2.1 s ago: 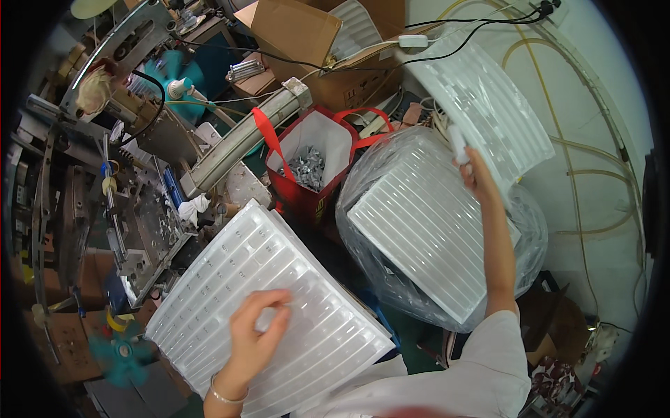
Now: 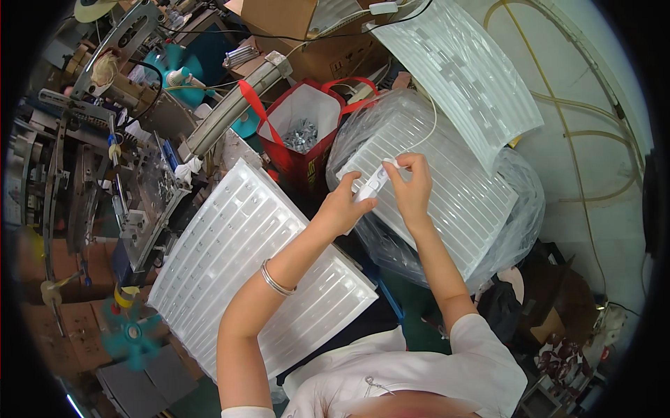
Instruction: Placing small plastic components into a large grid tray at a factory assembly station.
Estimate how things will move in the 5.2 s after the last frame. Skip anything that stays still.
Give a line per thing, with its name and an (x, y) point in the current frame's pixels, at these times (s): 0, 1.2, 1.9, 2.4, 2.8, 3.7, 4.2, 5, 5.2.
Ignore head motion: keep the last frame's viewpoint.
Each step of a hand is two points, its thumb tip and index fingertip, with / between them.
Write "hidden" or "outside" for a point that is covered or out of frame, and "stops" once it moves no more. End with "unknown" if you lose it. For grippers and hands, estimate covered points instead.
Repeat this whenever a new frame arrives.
white corded power strip: (374, 183) (373, 183) (437, 107) (455, 104) (433, 93) hidden hidden hidden hidden
small clear plastic component: hidden hidden hidden hidden hidden hidden (123, 230) (167, 290) (163, 307)
small clear plastic component: hidden hidden hidden hidden hidden (224, 255) (211, 259) (114, 209) (105, 223)
left hand: (375, 204)/(356, 176) (383, 195)/(361, 155) (312, 236)/(298, 192) (238, 279)/(227, 251) (189, 315)/(178, 300) (185, 337)/(169, 327) (145, 238)/(133, 226) (174, 289)/(162, 280) (171, 305)/(160, 297)
right hand: (389, 164)/(401, 163) (383, 174)/(372, 173) (450, 122)/(439, 124) (466, 114)/(454, 113) (440, 93)/(448, 94) (241, 250)/(226, 253) (234, 255)/(220, 252) (137, 207)/(128, 195) (152, 218)/(142, 199)

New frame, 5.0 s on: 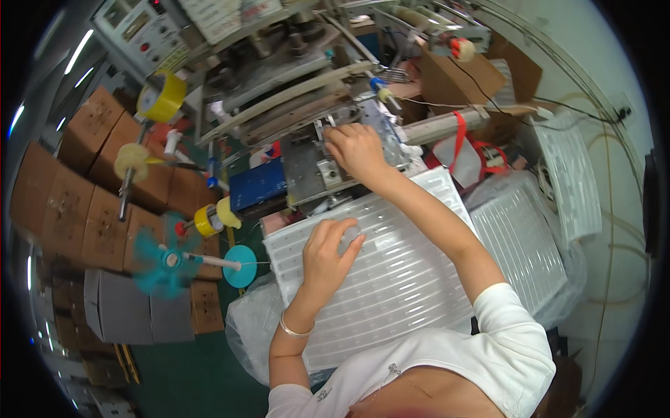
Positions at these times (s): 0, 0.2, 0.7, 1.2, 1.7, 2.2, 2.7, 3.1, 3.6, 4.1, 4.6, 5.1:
small clear plastic component: (350, 236) (334, 251) (323, 263) (339, 244) hidden hidden hidden hidden hidden hidden hidden hidden
small clear plastic component: (329, 132) (339, 138) (339, 138) (318, 141) (300, 145) (357, 207) (391, 227) hidden hidden hidden hidden hidden
small clear plastic component: hidden (389, 233) (397, 227) (386, 187) (376, 160) (330, 126) (332, 134) (326, 136) (319, 138) (312, 141) (325, 208) (347, 222)
small clear plastic component: hidden hidden hidden hidden hidden hidden (405, 222) (418, 190) (400, 178) (355, 150) (334, 130) (338, 140)
left hand: (360, 239)/(352, 224) (344, 252)/(340, 240) (336, 265)/(339, 256) (339, 248)/(342, 239) (324, 155)/(309, 143) (365, 211)/(357, 197) (386, 241)/(388, 232) (404, 231)/(407, 220) (367, 229)/(362, 207) (320, 146)/(308, 132) (333, 209)/(323, 199) (349, 224)/(354, 215)
right hand: (332, 146)/(330, 130) (365, 165)/(363, 143) (404, 230)/(394, 224) (381, 197)/(376, 189) (378, 171)/(377, 155) (330, 136)/(328, 125) (417, 220)/(407, 213) (418, 199)/(415, 189) (408, 187)/(400, 174) (357, 160)/(355, 144) (340, 139)/(340, 128) (471, 190)/(456, 194)

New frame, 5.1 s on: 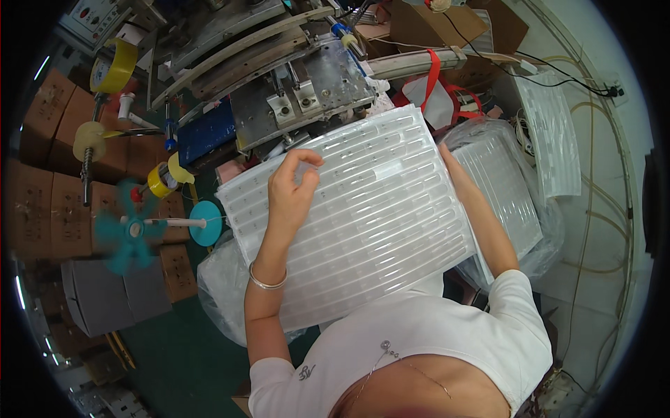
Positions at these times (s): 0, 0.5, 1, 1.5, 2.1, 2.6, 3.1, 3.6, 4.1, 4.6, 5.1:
small clear plastic component: (293, 76) (293, 76) (293, 76) (302, 125) (387, 157) hidden hidden hidden hidden hidden hidden
small clear plastic component: (388, 170) (390, 167) (384, 122) (286, 71) (285, 69) (282, 73) (279, 77) (276, 82) (342, 159) (403, 151) hidden
small clear plastic component: hidden hidden hidden hidden hidden (417, 132) (372, 105) (304, 78) (294, 67) (294, 67) hidden
left hand: (308, 172)/(313, 161) (318, 175)/(322, 167) (293, 133)/(284, 122) (312, 131)/(300, 117) (385, 173)/(384, 165) (392, 174)/(391, 166) (309, 158)/(302, 140) (283, 94)/(275, 85) (348, 167)/(340, 148) (404, 167)/(407, 157) (427, 165)/(424, 151)
right hand: (447, 137)/(429, 140) (416, 167)/(401, 162) (379, 128)/(376, 119) (295, 81)/(291, 68) (388, 120)/(381, 111) (413, 137)/(411, 128) (374, 113)/(369, 100) (309, 93)/(309, 73) (313, 74)/(318, 53) (455, 141)/(436, 140) (456, 138)/(450, 132)

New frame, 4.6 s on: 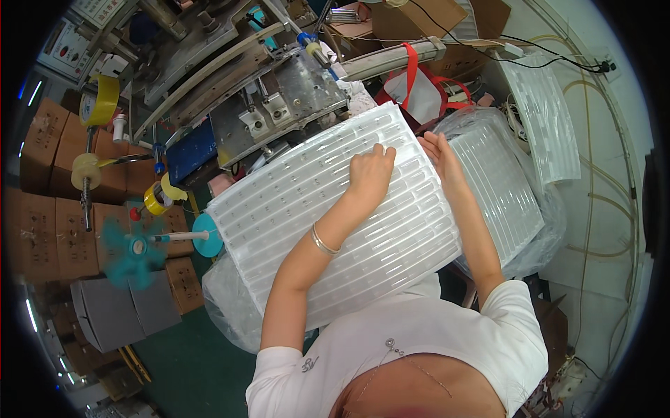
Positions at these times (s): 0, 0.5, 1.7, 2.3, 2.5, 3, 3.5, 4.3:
small clear plastic component: (263, 90) hidden (242, 90) (192, 259) (192, 263) (191, 241) hidden hidden
small clear plastic component: hidden hidden (297, 86) (229, 104) (229, 104) hidden hidden (207, 199)
small clear plastic component: hidden hidden hidden hidden (248, 266) (248, 215) (273, 167) (255, 82)
left hand: (388, 166)/(390, 156) (411, 162)/(407, 149) (268, 98)/(257, 82) (195, 253)/(197, 250) (186, 254)/(187, 243) (204, 237)/(203, 227) (248, 165)/(239, 148) (228, 197)/(216, 185)
right hand: (440, 135)/(422, 135) (440, 132)/(434, 126) (305, 91)/(305, 82) (248, 195)/(234, 183) (260, 262)/(244, 264) (252, 225)/(245, 213) (282, 173)/(273, 161) (256, 92)/(255, 75)

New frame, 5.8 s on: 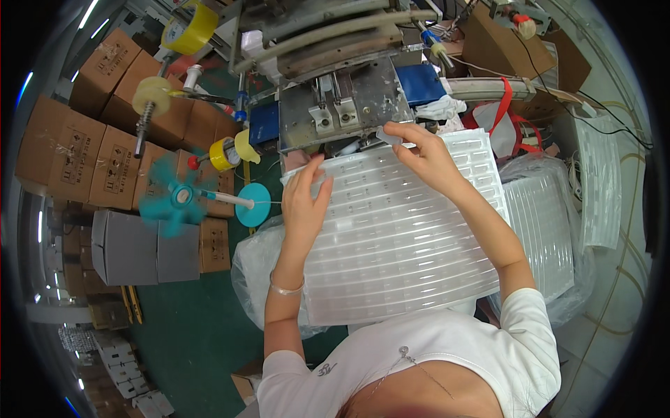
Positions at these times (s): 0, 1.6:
small clear plastic component: (388, 136) (380, 81)
left hand: (333, 182)/(322, 160) (316, 216)/(314, 202)
right hand: (394, 145)/(387, 129) (364, 206)/(361, 187)

